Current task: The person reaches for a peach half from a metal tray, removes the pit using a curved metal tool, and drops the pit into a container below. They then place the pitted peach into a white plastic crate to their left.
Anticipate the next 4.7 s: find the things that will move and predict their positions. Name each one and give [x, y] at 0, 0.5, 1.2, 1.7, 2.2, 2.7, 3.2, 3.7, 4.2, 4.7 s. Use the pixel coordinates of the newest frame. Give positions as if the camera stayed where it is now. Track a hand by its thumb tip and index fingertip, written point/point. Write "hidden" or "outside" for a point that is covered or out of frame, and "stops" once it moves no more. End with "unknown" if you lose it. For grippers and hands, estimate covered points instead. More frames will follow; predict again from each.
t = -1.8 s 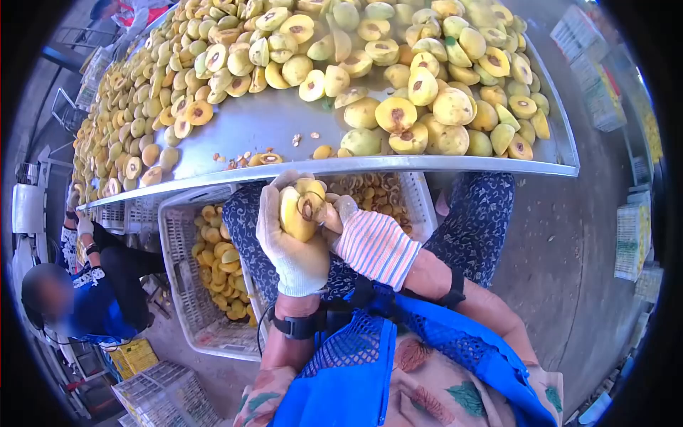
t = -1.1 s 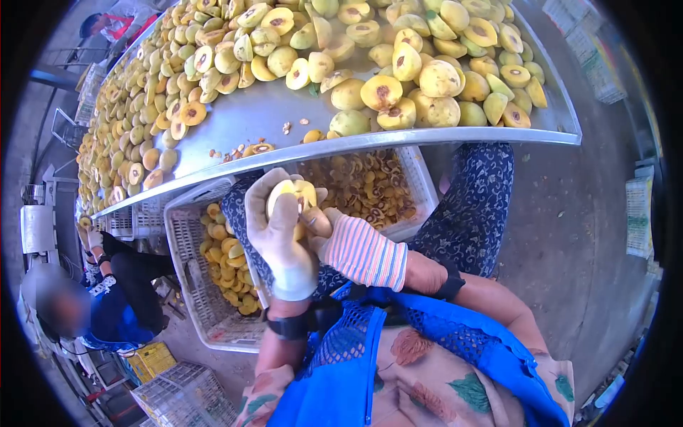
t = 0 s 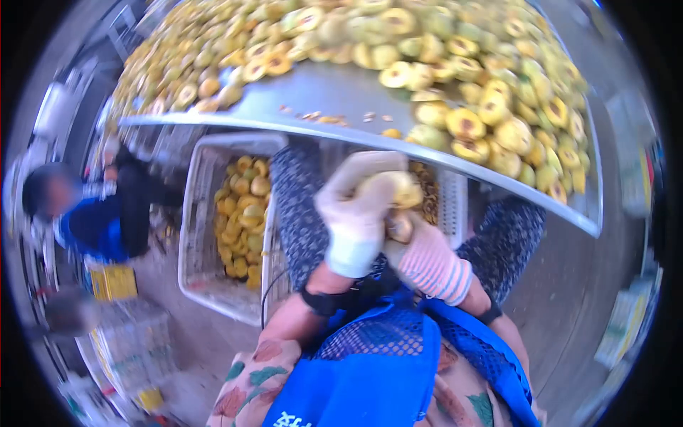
curved metal pitting tool: [399, 225] [376, 238] [460, 134] [425, 173] [419, 186] [395, 195] [385, 209] [394, 220] [368, 227] [411, 212]
yellow peach half: [395, 192] [378, 202] hidden hidden hidden hidden hidden hidden hidden hidden
yellow peach half: hidden hidden hidden [381, 87] [354, 168] [376, 178] [380, 183] [390, 187] [365, 201] hidden
left hand: [387, 176]/[398, 164] [359, 173]/[379, 171] [390, 76]/[397, 49] [377, 59]/[394, 86] [315, 148]/[368, 139] [343, 147]/[379, 139] [350, 144]/[386, 148] [376, 165]/[382, 162] [343, 171]/[368, 177] [247, 162]/[237, 158]
right hand: [379, 241]/[379, 225] [359, 256]/[366, 251] [453, 155]/[449, 138] [414, 197]/[409, 184] [398, 209]/[403, 196] [391, 208]/[409, 199] [381, 220]/[387, 208] [382, 232]/[386, 219] [361, 258]/[360, 252] [415, 224]/[415, 215]

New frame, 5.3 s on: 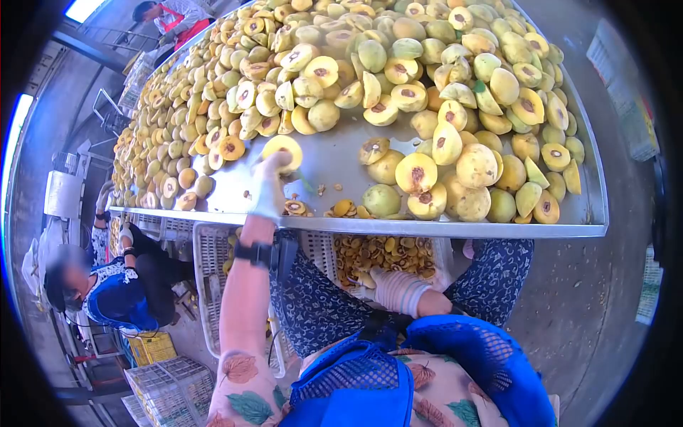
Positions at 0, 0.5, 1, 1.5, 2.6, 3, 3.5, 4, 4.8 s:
curved metal pitting tool: [366, 279] [310, 278] [302, 292] [311, 298] [376, 267] [369, 269] [356, 273] [339, 279] [355, 296]
yellow peach half: [282, 154] [273, 276] [271, 294] [290, 292] [253, 277] hidden hidden hidden hidden
orange-yellow peach half: [374, 151] [374, 151] [374, 151] [374, 151] [374, 151] [352, 160] [311, 179] [284, 273] [310, 291]
left hand: [291, 162]/[288, 153] [230, 277]/[261, 239] [226, 291]/[259, 263] [253, 279]/[284, 264] [231, 266]/[246, 256] [310, 190]/[296, 169] [294, 168]/[314, 148] [246, 272]/[270, 244] [289, 273]/[303, 276]
right hand: [370, 290]/[371, 285] [305, 296]/[327, 281] [308, 309]/[318, 293] [311, 318]/[314, 314] [378, 275]/[384, 269] [361, 295]/[365, 293] [373, 280]/[369, 266] [345, 303]/[339, 289] [340, 320]/[345, 308]

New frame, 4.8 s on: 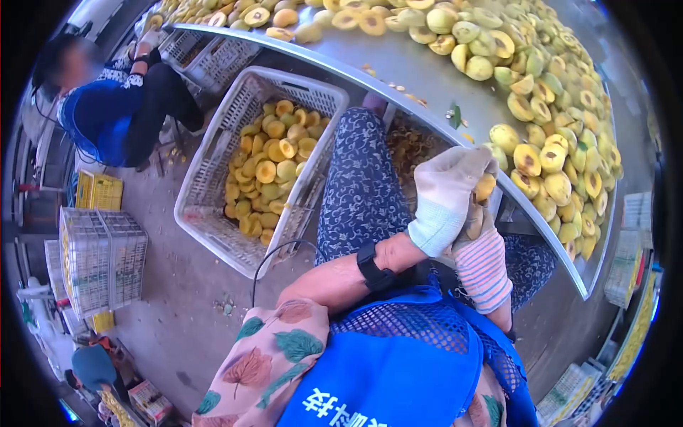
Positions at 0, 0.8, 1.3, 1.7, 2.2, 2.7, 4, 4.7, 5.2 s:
curved metal pitting tool: [474, 219] [452, 215] [425, 230] [447, 217] [453, 179] [478, 183] [461, 218] [431, 208] [453, 209]
orange-yellow peach half: [483, 187] [419, 148] hidden hidden hidden hidden hidden hidden hidden
yellow peach half: [504, 138] [504, 138] [504, 138] [481, 103] [441, 153] [459, 153] [488, 187] [455, 182] [422, 157]
left hand: [484, 158]/[488, 169] [400, 110]/[427, 115] [508, 141]/[522, 115] [489, 98]/[488, 98] [427, 113]/[459, 118] [448, 126]/[465, 133] [488, 166]/[487, 160] [452, 139]/[465, 163] [399, 102]/[437, 126]
right hand: [442, 236]/[448, 227] [454, 230]/[449, 227] [431, 235]/[426, 232] [445, 225]/[446, 223] [452, 189]/[463, 187] [458, 202]/[468, 198] [442, 264]/[441, 241] [425, 234]/[425, 229] [443, 227]/[441, 215]

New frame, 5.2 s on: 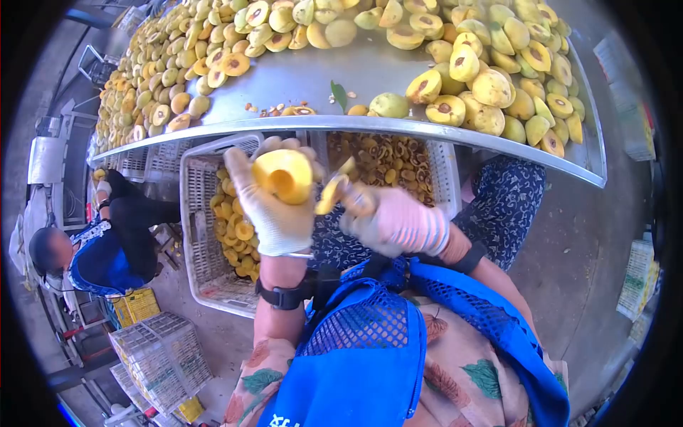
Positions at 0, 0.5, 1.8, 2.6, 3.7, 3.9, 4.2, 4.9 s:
curved metal pitting tool: [353, 196] [375, 196] [386, 148] [370, 190] [383, 186] [380, 188] [374, 216] [364, 170]
greenish peach half: [390, 106] [390, 106] [330, 144] [362, 161] [251, 178] hidden hidden hidden
orange-yellow peach half: [424, 86] [424, 86] [424, 86] [424, 86] [424, 86] [424, 86] [425, 85] [342, 145]
left hand: [223, 158]/[271, 146] [379, 110]/[353, 83] [286, 132]/[329, 117] [320, 129]/[357, 128] [210, 167]/[234, 155] [232, 158]/[221, 146] [422, 89]/[404, 62] [300, 129]/[342, 109]
right hand: [349, 220]/[344, 209] [380, 206]/[388, 201] [375, 172]/[379, 159] [377, 209]/[382, 201] [385, 202]/[380, 198] [388, 199]/[385, 193] [384, 218]/[383, 214] [368, 202]/[367, 185]

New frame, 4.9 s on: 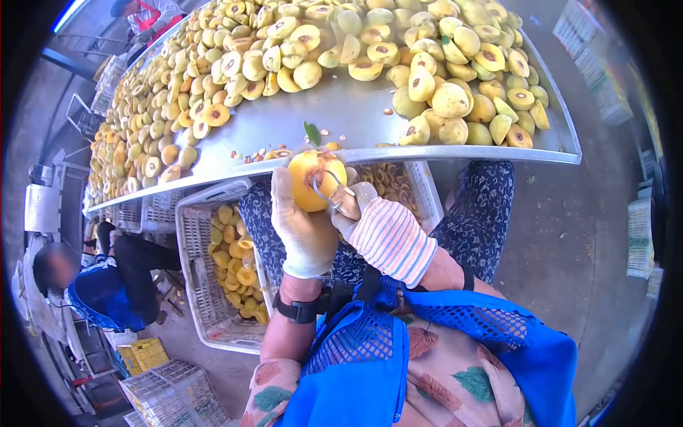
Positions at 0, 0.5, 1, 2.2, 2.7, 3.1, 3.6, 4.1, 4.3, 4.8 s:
curved metal pitting tool: [339, 199] [318, 213] [321, 227] [496, 96] [367, 97] [379, 90] [350, 196] [339, 201] [332, 216] hidden
orange-yellow peach half: [316, 179] [300, 194] [311, 204] hidden hidden hidden hidden hidden hidden hidden
yellow peach half: hidden hidden hidden hidden hidden [231, 121] [318, 184] [320, 189] [318, 190] [391, 195]
bunch of peach halves: [451, 100] [451, 100] [451, 100] [451, 107] [344, 120] [316, 128] stops
left hand: [277, 171]/[311, 149] [258, 185]/[290, 165] [270, 192]/[299, 180] [337, 124]/[328, 87] [306, 108]/[314, 84] [223, 112]/[235, 103] [290, 170]/[310, 148] [285, 159]/[318, 152] [288, 173]/[311, 167] [380, 162]/[388, 173]
right hand: [347, 226]/[344, 211] [326, 228]/[338, 215] [324, 256]/[340, 260] [496, 100]/[504, 101] [372, 99]/[377, 98] [359, 114]/[365, 97] [350, 209]/[366, 195] [344, 217]/[357, 202] [339, 236]/[345, 223] [370, 226]/[370, 229]

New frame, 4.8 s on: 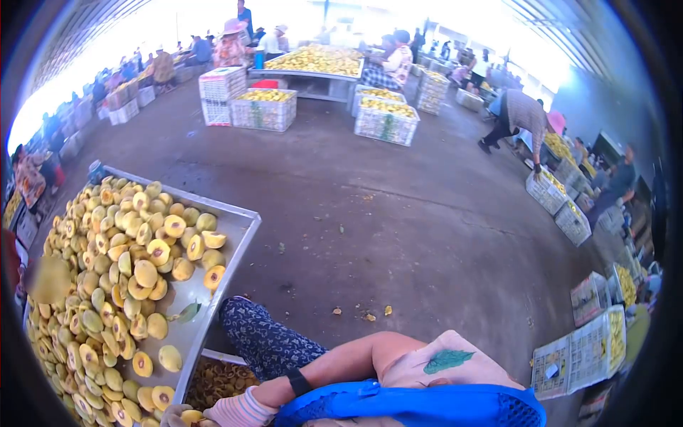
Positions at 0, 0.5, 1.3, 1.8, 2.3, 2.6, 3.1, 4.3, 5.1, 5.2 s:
curved metal pitting tool: hidden hidden outside outside [233, 419] [234, 421] outside outside [219, 420] [224, 410]
yellow peach half: [191, 417] outside outside outside hidden hidden hidden hidden hidden hidden
left hand: [167, 413]/[179, 410] outside/[176, 420] outside outside outside outside outside outside unknown
right hand: outside outside outside outside [240, 412]/[236, 410] [234, 426]/[236, 415] outside outside [225, 426]/[226, 422] [226, 408]/[228, 403]

